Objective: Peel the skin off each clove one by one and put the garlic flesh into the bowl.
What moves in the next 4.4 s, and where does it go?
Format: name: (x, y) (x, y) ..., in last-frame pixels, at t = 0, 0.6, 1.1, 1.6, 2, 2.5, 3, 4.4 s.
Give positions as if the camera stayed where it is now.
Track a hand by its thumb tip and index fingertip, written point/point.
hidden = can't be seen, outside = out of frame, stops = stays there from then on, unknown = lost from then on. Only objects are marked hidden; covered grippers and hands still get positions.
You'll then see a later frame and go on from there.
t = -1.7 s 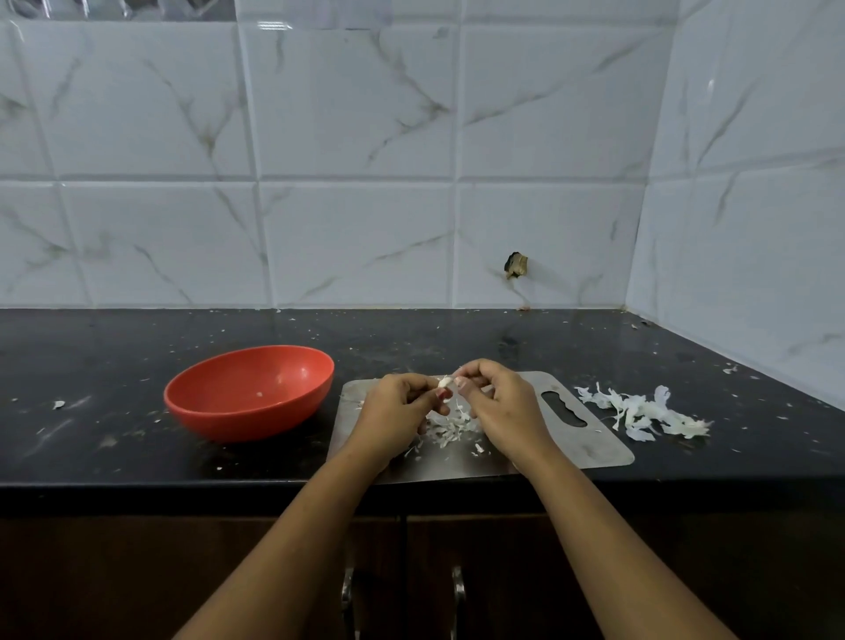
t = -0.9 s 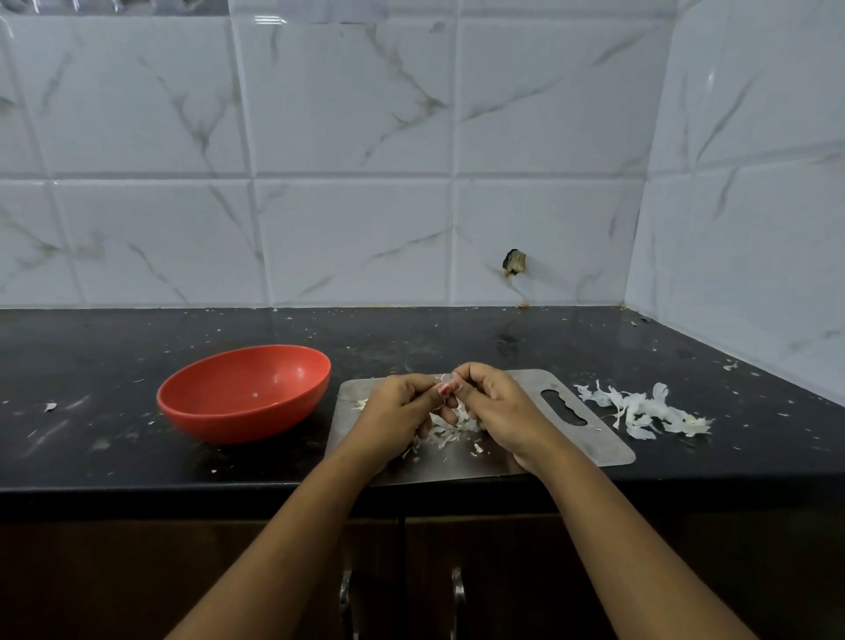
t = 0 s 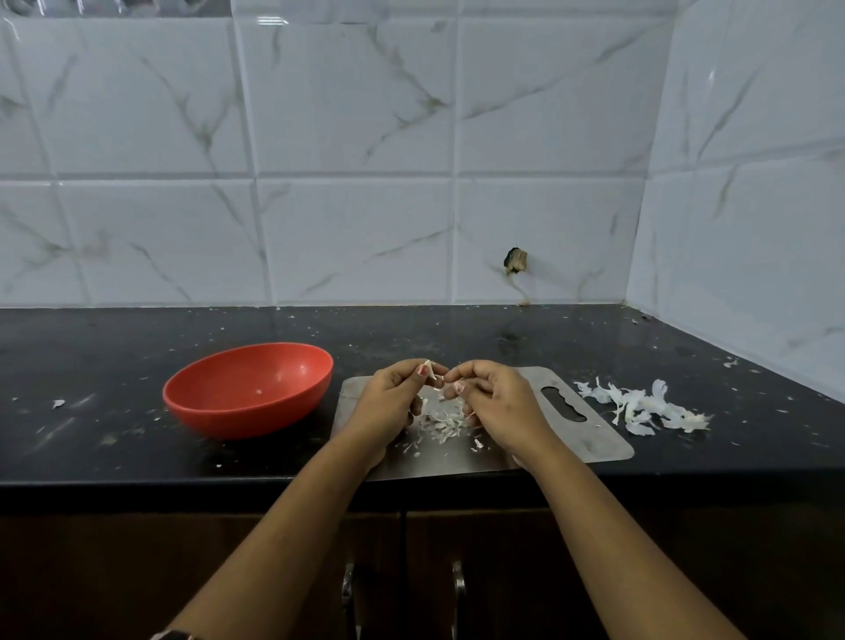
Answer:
small garlic clove: (428, 367) (432, 376) (428, 387) (433, 388) (428, 392) (427, 385) (432, 394) (432, 375)
left hand: (425, 366)/(448, 375) (425, 377)/(438, 372) (424, 383)/(437, 390) (424, 384)/(433, 396) (423, 393)/(430, 406) (419, 390)/(426, 402) (432, 396)/(427, 402) (429, 376)/(443, 377)
right hand: (455, 383)/(445, 384) (432, 379)/(436, 384) (431, 389)/(427, 385) (438, 388)/(431, 383) (437, 396)/(427, 392) (434, 387)/(429, 383) (445, 374)/(440, 360) (448, 373)/(437, 369)

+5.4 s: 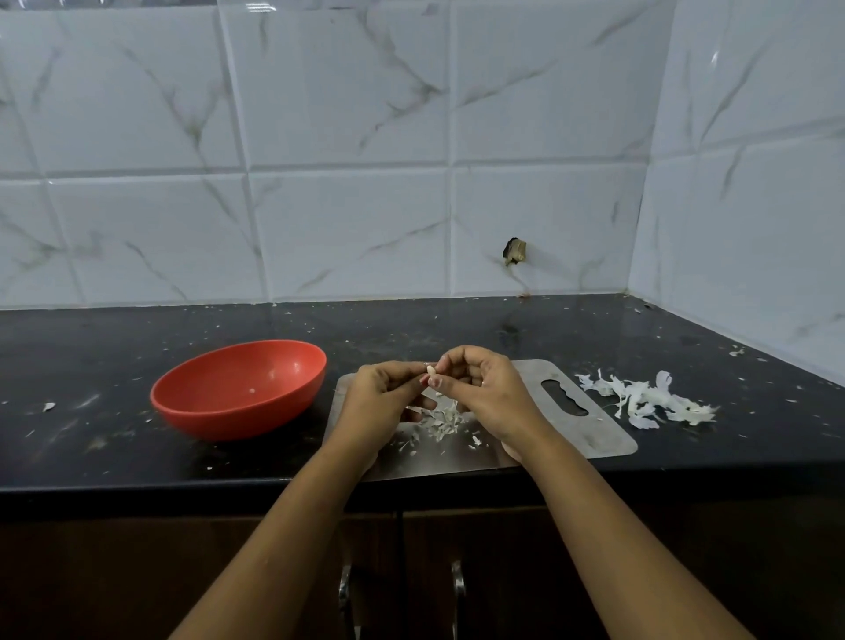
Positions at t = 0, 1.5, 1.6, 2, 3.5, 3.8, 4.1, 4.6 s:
left hand: (427, 378)/(440, 370) (428, 371)/(443, 364) (428, 371)/(441, 364) (425, 371)/(437, 375) (412, 370)/(424, 377) (416, 369)/(422, 370) (420, 378)/(422, 376) (427, 384)/(425, 385)
right hand: (426, 380)/(434, 375) (430, 372)/(440, 370) (433, 372)/(437, 358) (431, 379)/(435, 374) (424, 392)/(427, 392) (432, 397)/(438, 394) (442, 374)/(433, 376) (436, 379)/(427, 385)

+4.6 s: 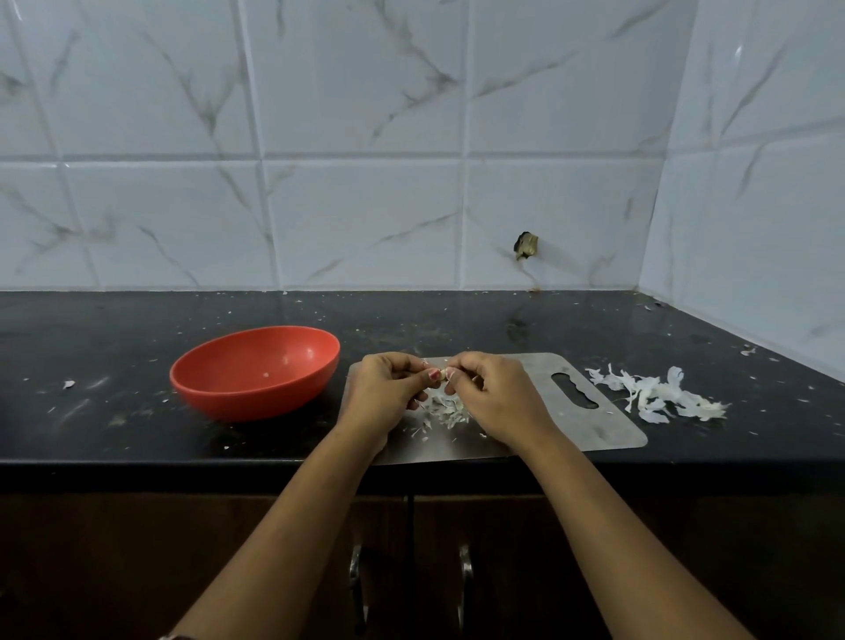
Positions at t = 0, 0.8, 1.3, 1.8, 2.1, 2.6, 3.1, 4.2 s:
left hand: (439, 373)/(437, 374) (437, 374)/(439, 377) (451, 378)/(453, 366) (437, 378)/(443, 369) (431, 378)/(440, 370) (435, 377)/(441, 370) (442, 363)/(455, 367) (435, 354)/(439, 362)
right hand: (448, 368)/(439, 374) (456, 371)/(447, 371) (453, 363)/(444, 368) (466, 363)/(459, 372) (469, 369)/(458, 382) (445, 370)/(442, 369) (452, 361)/(449, 361) (452, 375)/(451, 377)

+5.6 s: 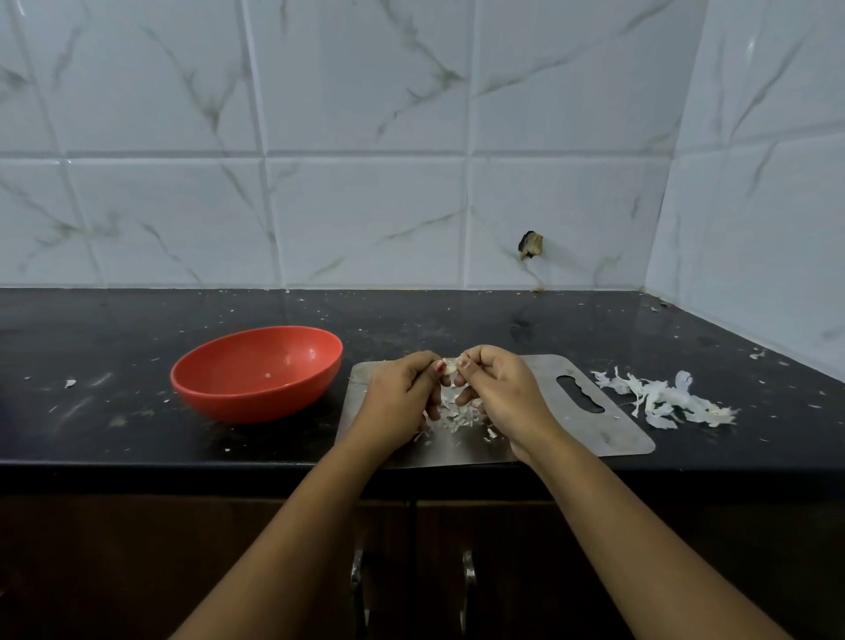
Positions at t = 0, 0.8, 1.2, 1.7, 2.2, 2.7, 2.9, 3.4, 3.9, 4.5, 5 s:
small garlic clove: (449, 366) (444, 369) (450, 377) (442, 370) (446, 376) (448, 379) (444, 375) (433, 379) (441, 381) (451, 377) (452, 376)
left hand: (437, 362)/(444, 385) (432, 365)/(446, 370) (437, 371)/(450, 376) (430, 365)/(444, 378) (434, 372)/(442, 378) (438, 374)/(445, 378) (438, 378)/(444, 371) (428, 386)/(428, 358) (436, 392)/(435, 360) (418, 382)/(440, 369) (447, 380)/(446, 380)
right hand: (462, 357)/(452, 369) (464, 358)/(457, 364) (461, 368)/(468, 355) (471, 364)/(484, 353) (456, 368)/(478, 341) (472, 367)/(490, 348) (474, 363)/(496, 345) (484, 372)/(485, 356) (449, 386)/(460, 354) (448, 379)/(477, 346) (452, 376)/(475, 345)

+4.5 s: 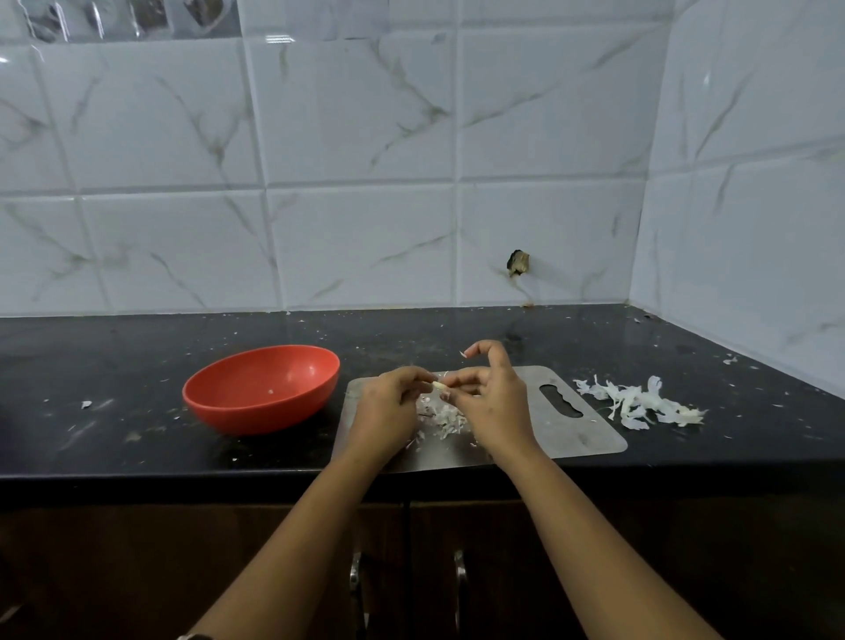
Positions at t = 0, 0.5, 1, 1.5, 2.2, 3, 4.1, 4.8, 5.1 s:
small garlic clove: (440, 387) (440, 386) (441, 386) (439, 384) (395, 371) hidden (290, 397) stops
small garlic clove: hidden hidden hidden hidden hidden hidden (406, 375) (425, 362) (423, 363)
left hand: (409, 393)/(430, 380) (436, 390)/(434, 389) (436, 388)/(430, 392) (427, 382)/(427, 382) (401, 375)/(378, 357) (313, 365)/(311, 340) (387, 390)/(399, 362) (423, 361)/(427, 365) (417, 365)/(430, 367)
right hand: (437, 388)/(462, 357) (440, 386)/(460, 357) (439, 383)/(463, 356) (439, 380)/(468, 355) (427, 382)/(432, 385) (434, 386)/(432, 388) (420, 378)/(399, 365) (432, 368)/(420, 362) (423, 370)/(423, 363)

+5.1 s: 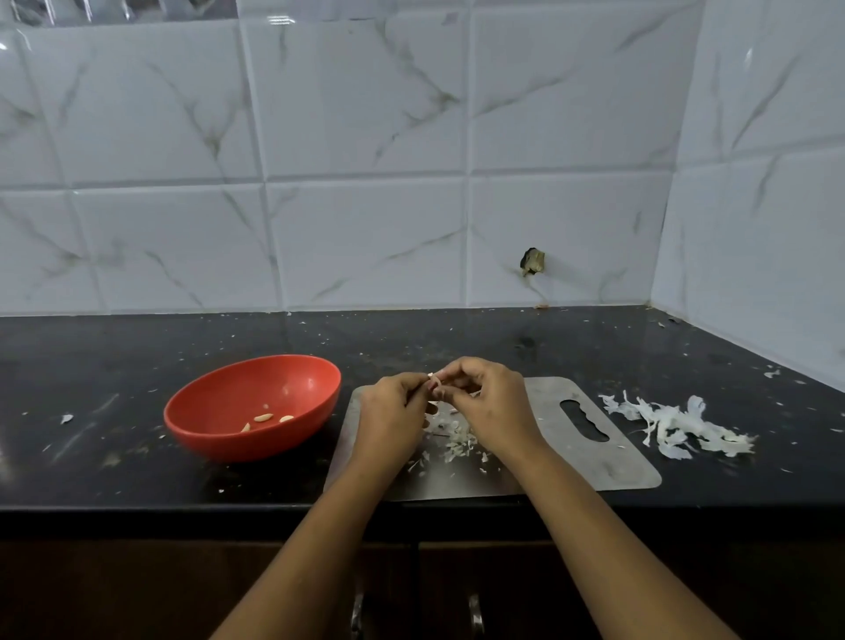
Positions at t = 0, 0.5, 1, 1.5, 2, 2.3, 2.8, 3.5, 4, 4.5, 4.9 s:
small garlic clove: (433, 379) (435, 384) (438, 384) (439, 384) (432, 380) (442, 385) (442, 386) (443, 394) (447, 385) (433, 381) (440, 390)
left hand: (427, 381)/(442, 383) (429, 386)/(442, 401) (434, 387)/(447, 404) (437, 391)/(445, 391) (428, 374)/(437, 378) (424, 372)/(441, 373) (432, 381)/(441, 407) (431, 384)/(436, 411) (435, 383)/(445, 404) (423, 378)/(439, 394) (429, 385)/(442, 393)
right hand: (433, 387)/(433, 380) (440, 391)/(437, 387) (447, 384)/(440, 385) (450, 384)/(435, 377) (451, 382)/(439, 377) (454, 380)/(450, 378) (451, 383)/(469, 371) (459, 384)/(476, 365) (460, 381)/(482, 357) (451, 390)/(450, 380) (450, 396)/(445, 391)

